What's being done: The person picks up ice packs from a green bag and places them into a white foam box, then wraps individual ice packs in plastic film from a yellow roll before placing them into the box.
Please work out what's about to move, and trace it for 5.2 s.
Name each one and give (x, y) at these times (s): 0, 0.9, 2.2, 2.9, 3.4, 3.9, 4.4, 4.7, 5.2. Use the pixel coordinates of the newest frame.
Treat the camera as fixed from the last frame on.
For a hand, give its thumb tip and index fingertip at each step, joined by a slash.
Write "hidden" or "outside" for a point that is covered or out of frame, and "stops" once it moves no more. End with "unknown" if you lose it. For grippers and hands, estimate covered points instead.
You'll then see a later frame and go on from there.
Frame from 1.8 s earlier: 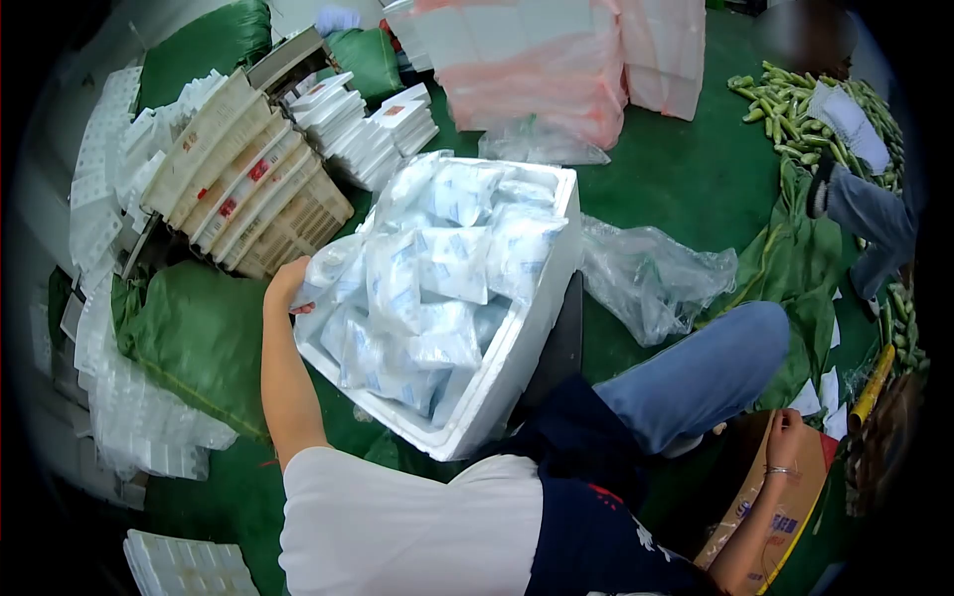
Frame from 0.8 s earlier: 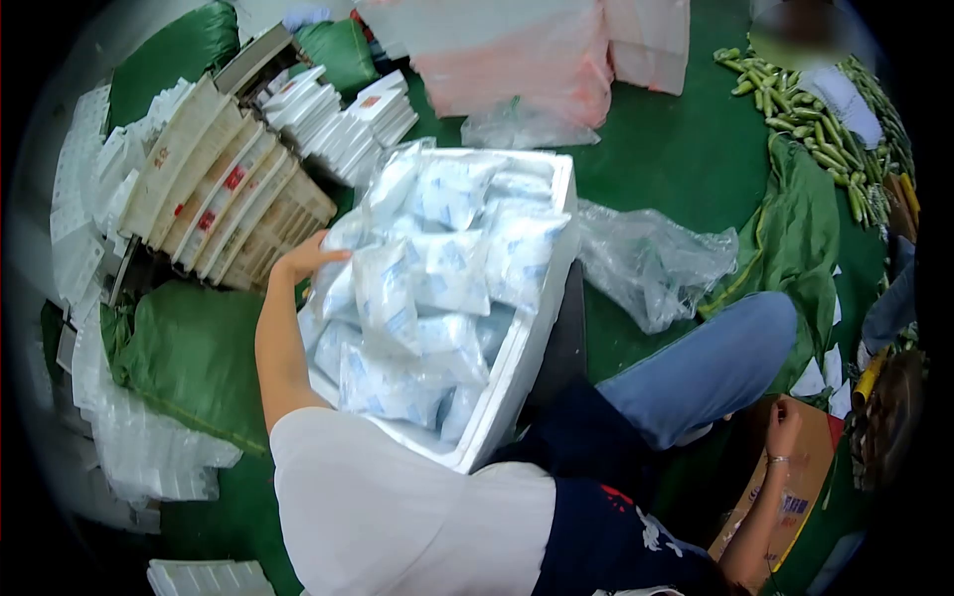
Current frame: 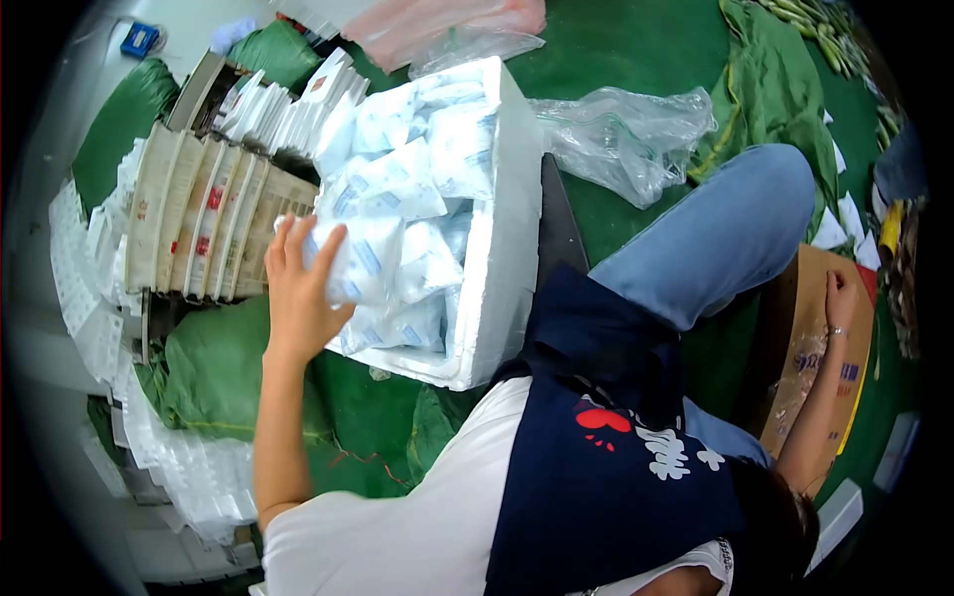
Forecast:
crumpled scrap of clear film: (805, 365) (805, 365) (805, 365) (805, 368) (799, 361) (806, 356) (845, 480) (832, 484) (811, 465)
left hand: (348, 300)/(345, 232) (811, 212)/(813, 200) (854, 385)/(855, 381) (869, 373)/(872, 365) (866, 378)/(869, 371) (865, 373)/(869, 365) (867, 367)/(871, 357) (863, 362)/(866, 354) (868, 373)/(872, 373)
right hand: (828, 272)/(829, 273) (878, 318)/(880, 309) (846, 494)/(859, 486) (815, 424)/(837, 404) (806, 402)/(814, 394) (824, 404)/(822, 403) unknown

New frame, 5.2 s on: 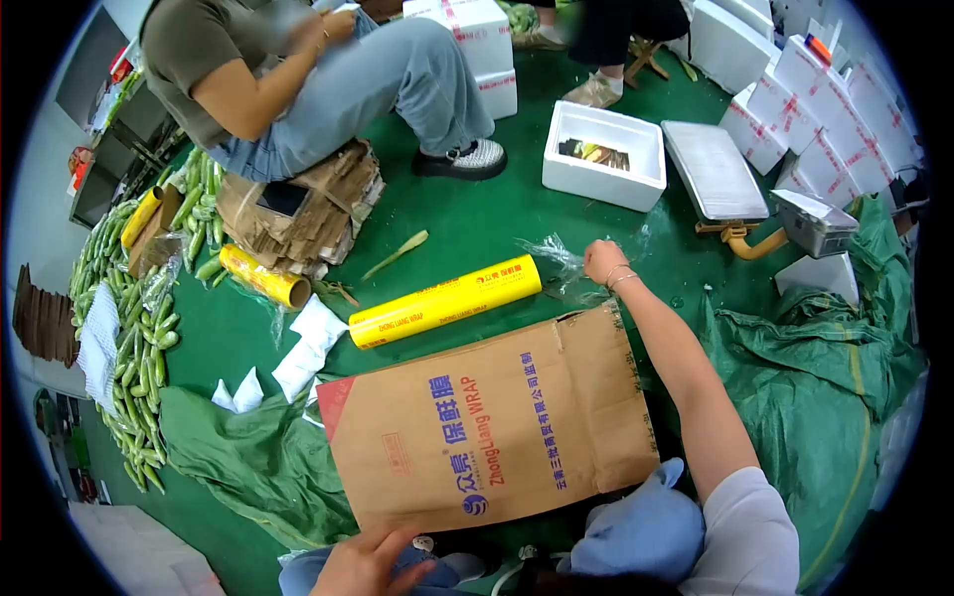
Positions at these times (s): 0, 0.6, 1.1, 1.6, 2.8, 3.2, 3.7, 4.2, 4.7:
yellow plastic film roll: (444, 302) (446, 292) (554, 238) (518, 234) (508, 225) (653, 209) (681, 247) (701, 239) (701, 239)
left hand: (427, 568)/(421, 535) (437, 546)/(424, 519) (447, 570)/(430, 538) (454, 580)/(429, 556) (444, 587)/(423, 563) (428, 574)/(418, 542) (424, 584)/(408, 548) (258, 511)/(257, 501) (305, 449)/(291, 450)
right hand: (587, 262)/(586, 263) (524, 260)/(531, 260) (541, 239)/(561, 222) (509, 186)/(521, 199) (487, 217)/(501, 189) (678, 204)/(701, 188) (713, 205)/(727, 171) (617, 268)/(613, 209) (287, 306)/(298, 298)

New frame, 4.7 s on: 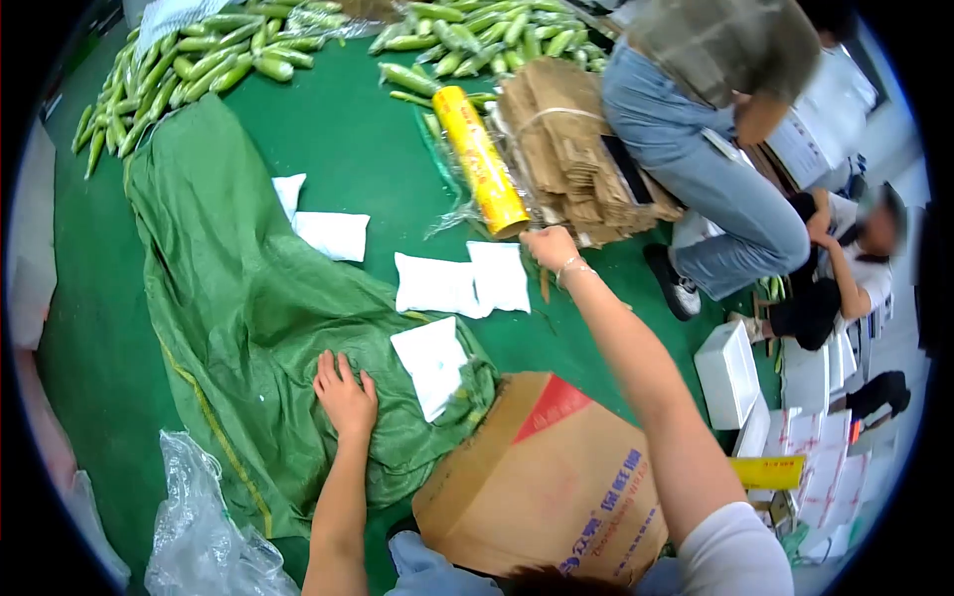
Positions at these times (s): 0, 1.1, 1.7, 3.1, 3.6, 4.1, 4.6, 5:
yellow plastic film roll with loose film: (480, 161) (719, 482) (598, 518) (616, 530) (644, 473) (623, 389) (629, 401) (629, 401)
left hand: (362, 374)/(340, 356) (643, 562)/(633, 526) outside/(566, 571) outside (603, 566)/(576, 536) (626, 357)/(598, 344) (671, 476)/(662, 424) (645, 536)/(665, 497)
right hand: (523, 237)/(533, 242) (754, 568)/(750, 560) outside unknown

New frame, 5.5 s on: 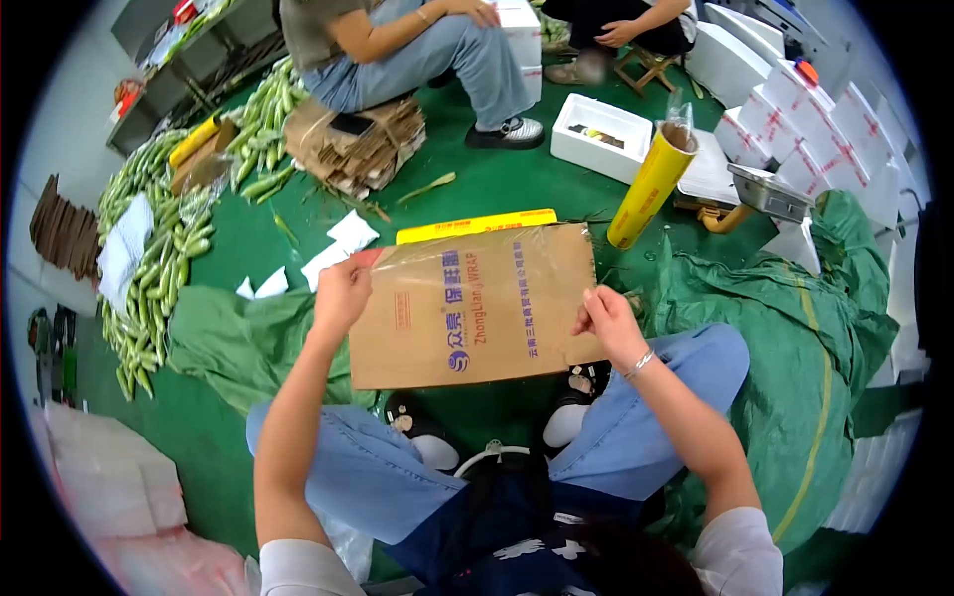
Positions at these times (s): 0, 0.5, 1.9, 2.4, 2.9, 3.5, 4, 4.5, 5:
white ice pack: (336, 304) (336, 304) (353, 301) (462, 292) (459, 319) (485, 308) (457, 375) (473, 328) (481, 470)
left hand: (367, 275)/(371, 277) (381, 377)/(374, 388) (355, 304)/(339, 261) (412, 363)/(387, 364) (456, 331)/(456, 292) (465, 335)/(463, 295) (466, 353)/(445, 350) (476, 314)/(455, 301) (495, 386)/(518, 404)
right hand: (587, 294)/(584, 315) (570, 376)/(577, 368) (390, 368)/(399, 287) (477, 326)/(469, 264) (472, 343)/(459, 300) (528, 256)/(530, 255) (492, 393)/(480, 340) (458, 279)/(456, 289) (457, 330)/(447, 310)

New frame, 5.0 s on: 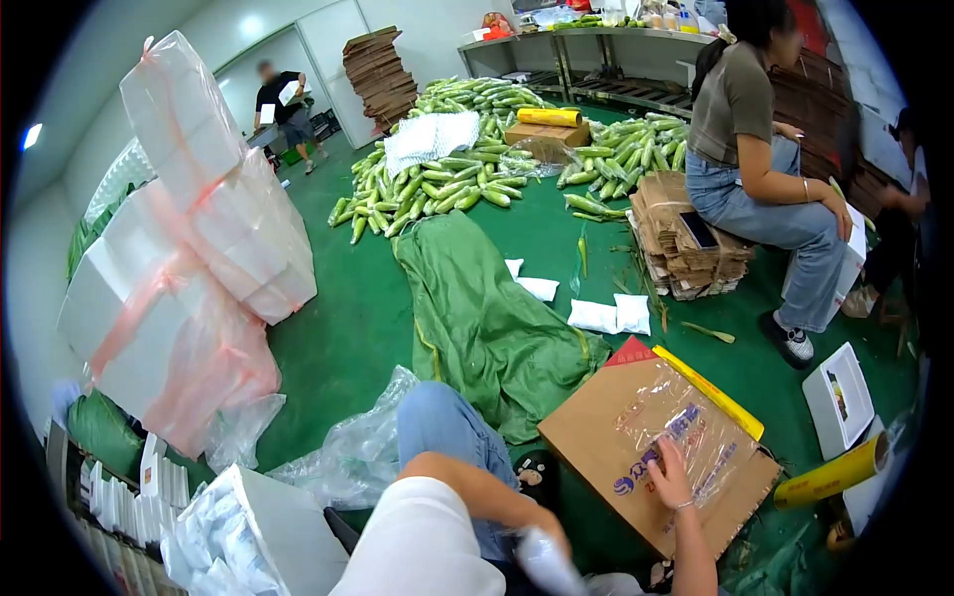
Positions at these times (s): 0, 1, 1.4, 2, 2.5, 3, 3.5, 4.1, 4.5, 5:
white ice pack: (549, 563) (592, 452) (559, 492) (180, 500) hidden (194, 575) (245, 595) outside outside (220, 592)
left hand: (636, 525)/(628, 549) (587, 422)/(596, 435) (565, 504)/(559, 482) (193, 523)/(177, 511) unknown
right hand: (653, 464)/(660, 443) (571, 498)/(572, 477) (593, 436)/(589, 438) (440, 538)/(421, 521) (464, 476)/(464, 471) (485, 473)/(485, 466) (484, 472)/(482, 464) (492, 465)/(492, 458) (483, 463)/(482, 457) (477, 464)/(475, 455)

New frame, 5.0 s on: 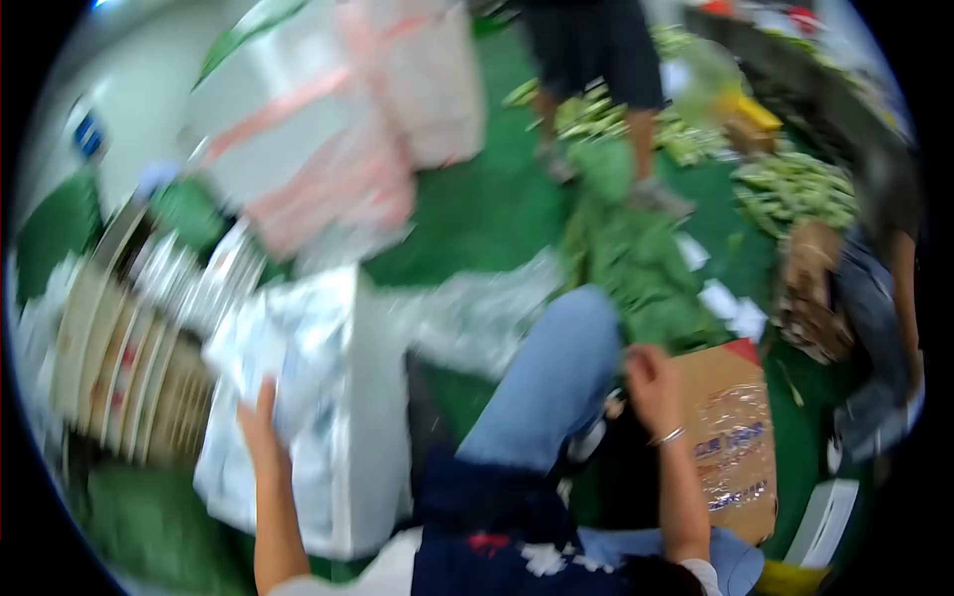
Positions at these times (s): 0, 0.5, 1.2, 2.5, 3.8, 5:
white ice pack: (283, 387) (745, 463) outside hidden outside hidden
left hand: (274, 384)/(267, 374) (715, 449)/(731, 437) (716, 496)/(717, 495) (685, 478)/(681, 475) unknown
right hand: (631, 363)/(630, 355) (751, 483)/(753, 459) outside unknown

